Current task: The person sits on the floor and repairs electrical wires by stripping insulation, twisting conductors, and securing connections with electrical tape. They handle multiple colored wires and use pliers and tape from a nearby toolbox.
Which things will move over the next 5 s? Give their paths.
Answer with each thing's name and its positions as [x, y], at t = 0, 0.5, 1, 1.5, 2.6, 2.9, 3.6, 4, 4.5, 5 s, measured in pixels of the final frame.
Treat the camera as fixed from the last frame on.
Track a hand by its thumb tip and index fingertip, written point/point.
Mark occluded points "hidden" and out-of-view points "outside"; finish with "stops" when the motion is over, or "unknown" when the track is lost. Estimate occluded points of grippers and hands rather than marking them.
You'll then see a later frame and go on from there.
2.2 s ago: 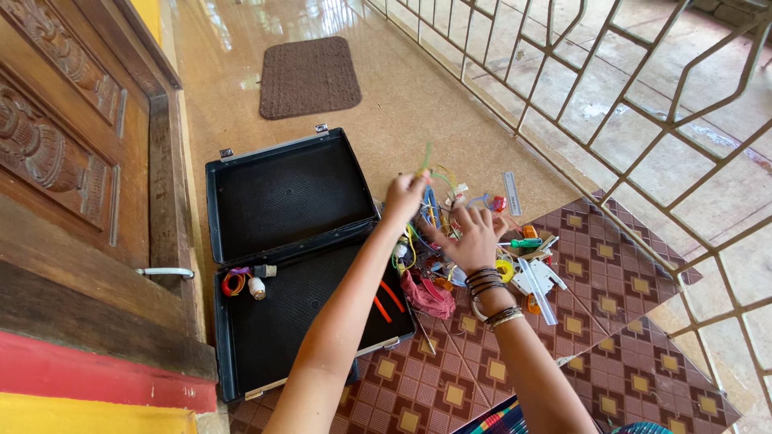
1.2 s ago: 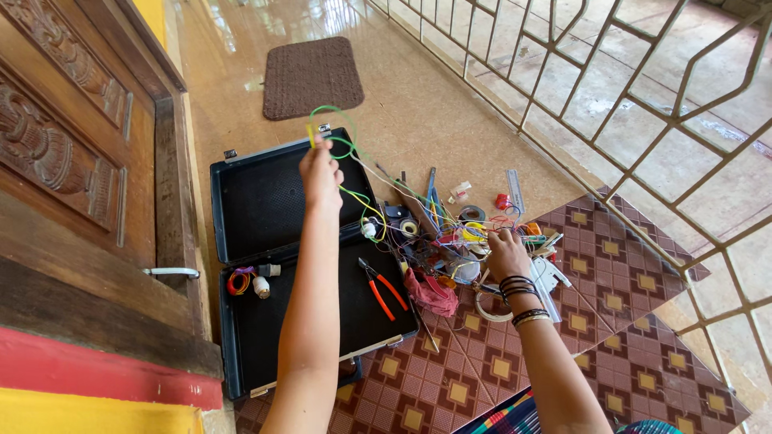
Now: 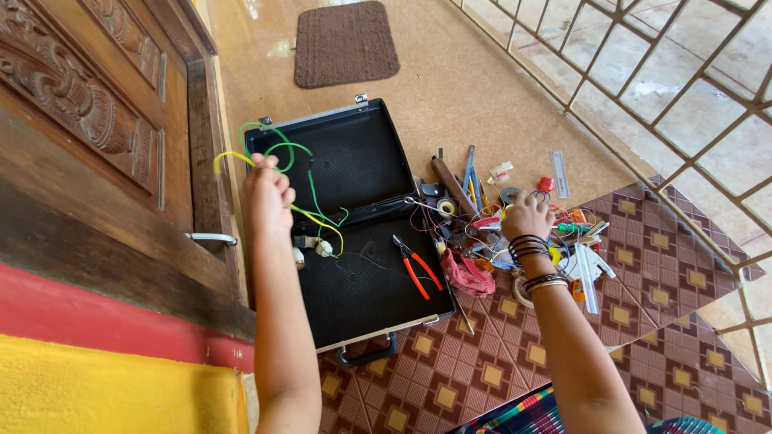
white bulb holder with green and yellow wires: [308, 215] [346, 205] [349, 222] [357, 229] [416, 238] [415, 247] [338, 257] [343, 250] [354, 255] [343, 274]
left hand: [269, 159]/[269, 159] [294, 144]/[301, 153] [304, 164]/[318, 175] [326, 166]/[332, 181] [402, 219]/[416, 220] [402, 285]/[402, 256] [313, 237]/[319, 240] [338, 233]/[338, 225] [342, 237]/[359, 231] [350, 259]/[358, 259]
right hand: [509, 212]/[524, 190] [400, 255]/[406, 237] [560, 189]/[553, 197] [603, 209]/[594, 208] [423, 257]/[421, 261] [425, 244]/[421, 251] [418, 255]/[415, 248] [438, 244]/[442, 224] [401, 233]/[401, 210] [360, 254]/[364, 250]

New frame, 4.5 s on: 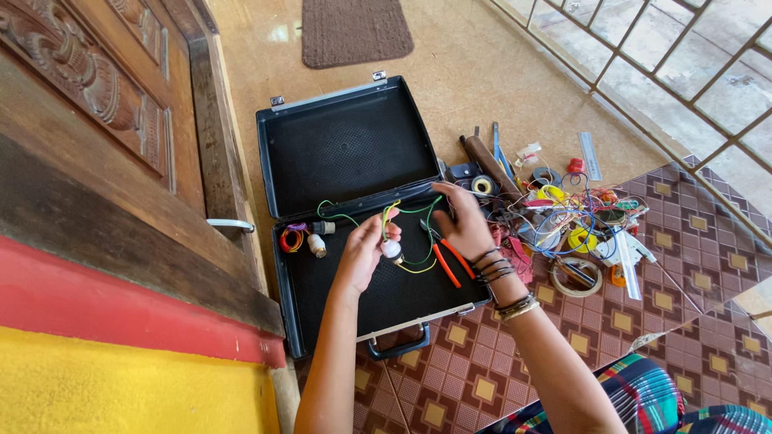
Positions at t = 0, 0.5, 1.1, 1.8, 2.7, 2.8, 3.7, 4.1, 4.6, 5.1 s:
white bulb holder with green and yellow wires: [391, 239] [382, 259] [405, 244] [393, 228] [384, 218] [383, 220] [405, 229] [398, 223] [397, 215] [402, 211]
left hand: [378, 220]/[395, 213] [388, 243]/[396, 243] [413, 230]/[422, 227] [378, 202]/[387, 193] [375, 213]/[384, 193] [374, 215]/[387, 198] [401, 212]/[411, 207] [396, 207]/[403, 191] [398, 201]/[396, 182] [400, 215]/[406, 199]
right hand: [438, 215]/[439, 191] [402, 236]/[405, 232] [417, 213]/[410, 210] [402, 223]/[401, 218] [402, 234]/[409, 232] [404, 228]/[411, 227] [419, 203]/[414, 208] [410, 224]/[414, 217] [410, 218]/[406, 208] [419, 223]/[424, 222]

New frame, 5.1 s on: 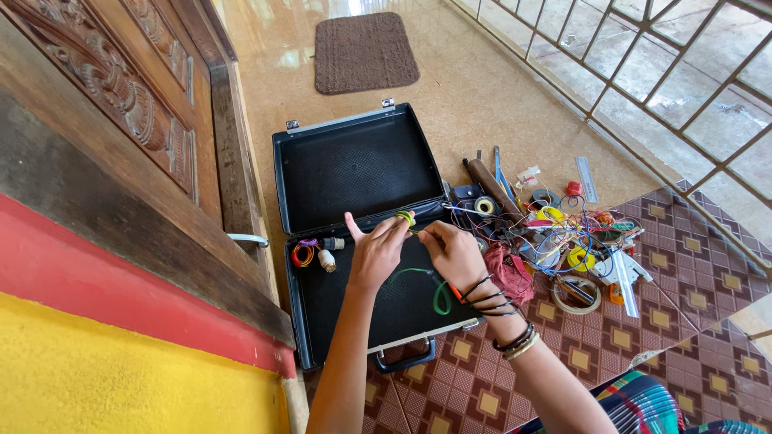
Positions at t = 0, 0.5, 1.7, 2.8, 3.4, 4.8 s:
white bulb holder with green and yellow wires: [407, 225] [412, 238] [410, 218] [410, 249] [417, 238] [398, 233]
left hand: [404, 229]/[410, 214] [417, 234]/[423, 235] [408, 220]/[414, 211] [414, 242]/[423, 241] [414, 242]/[422, 243] [400, 216]/[409, 219]
right hand: [422, 236]/[426, 235] [431, 222]/[434, 218] [427, 231]/[434, 230] [431, 219]/[428, 237] [432, 241]/[428, 241] [430, 211]/[422, 195]

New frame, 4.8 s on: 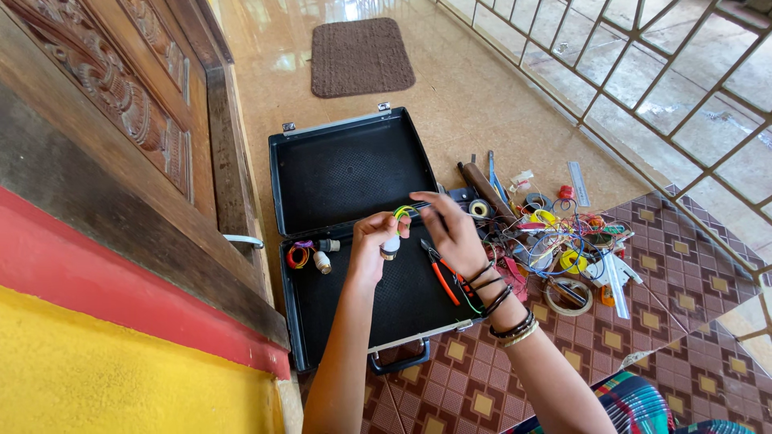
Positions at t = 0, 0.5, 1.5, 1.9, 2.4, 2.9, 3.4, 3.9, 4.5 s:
white bulb holder with green and yellow wires: [394, 234] [402, 235] [409, 226] [402, 231] [412, 229] [421, 229] [453, 293] [412, 238] [408, 231]
left hand: [396, 218]/[405, 221] [403, 231]/[409, 230] [406, 215]/[414, 219] [397, 218]/[407, 208] [418, 221]/[421, 214] [426, 229]/[425, 225] [460, 291]/[467, 291] [408, 222]/[419, 221] [408, 213]/[414, 204]
right hand: [426, 213]/[418, 197] [419, 224]/[407, 216] [424, 217]/[418, 203] [415, 236]/[418, 226] [421, 240]/[427, 234] [427, 234]/[437, 233] [462, 192]/[478, 190] [437, 228]/[450, 238] [427, 250]/[430, 246]

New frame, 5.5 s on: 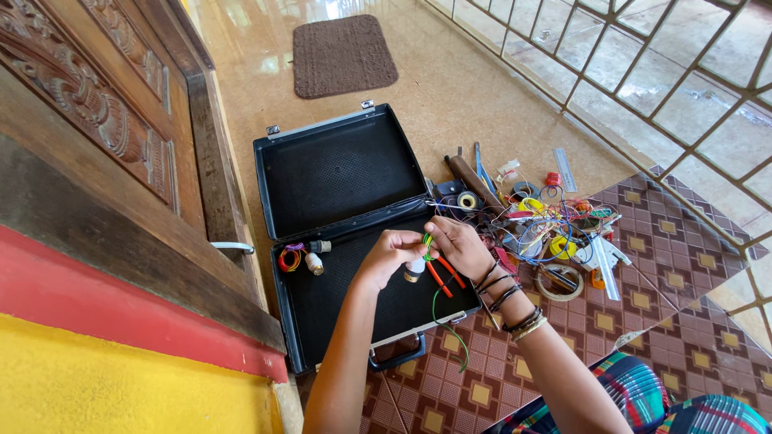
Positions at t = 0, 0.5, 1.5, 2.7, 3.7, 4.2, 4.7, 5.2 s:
white bulb holder with green and yellow wires: [419, 257] [423, 253] [409, 229] [415, 222] [433, 225] [436, 240] [440, 248] [458, 238]
left hand: [427, 249]/[433, 249] [426, 252]/[435, 246] [405, 224]/[412, 212] [409, 220]/[416, 221] [428, 226]/[427, 218] [436, 239]/[434, 228] [430, 235]/[429, 238] [432, 224]/[442, 213]
right hand: [428, 228]/[434, 237] [429, 228]/[435, 237] [422, 249]/[418, 221] [425, 229]/[422, 219] [442, 230]/[440, 219] [445, 244]/[444, 238] [446, 249]/[444, 236] [472, 229]/[462, 229]

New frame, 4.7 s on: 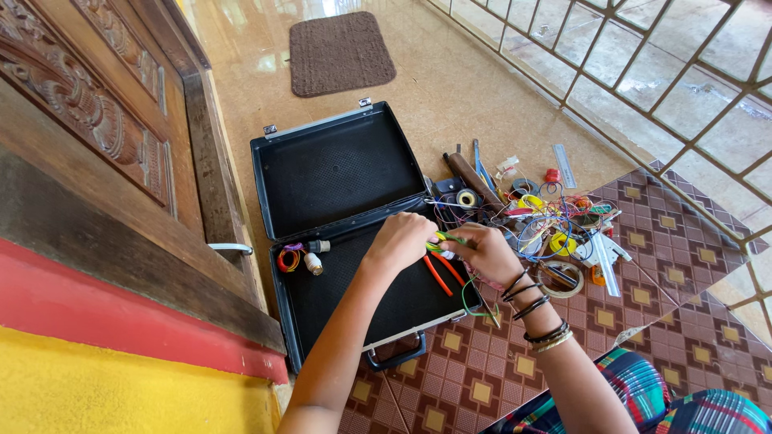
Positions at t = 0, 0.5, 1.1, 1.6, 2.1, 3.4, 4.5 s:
white bulb holder with green and yellow wires: [439, 247] [457, 237] [435, 203] [436, 201] [437, 198] [452, 204] [430, 204]
left hand: [429, 234]/[428, 237] [431, 223]/[441, 212] [416, 204]/[415, 199] [421, 205]/[427, 202] [421, 210]/[419, 202] [426, 225]/[429, 204] [407, 210]/[407, 198]
right hand: [445, 248]/[443, 235] [472, 228]/[461, 227] [431, 249]/[432, 238] [443, 246]/[442, 229] [434, 225]/[433, 208] [442, 222]/[446, 212] [428, 224]/[434, 233]

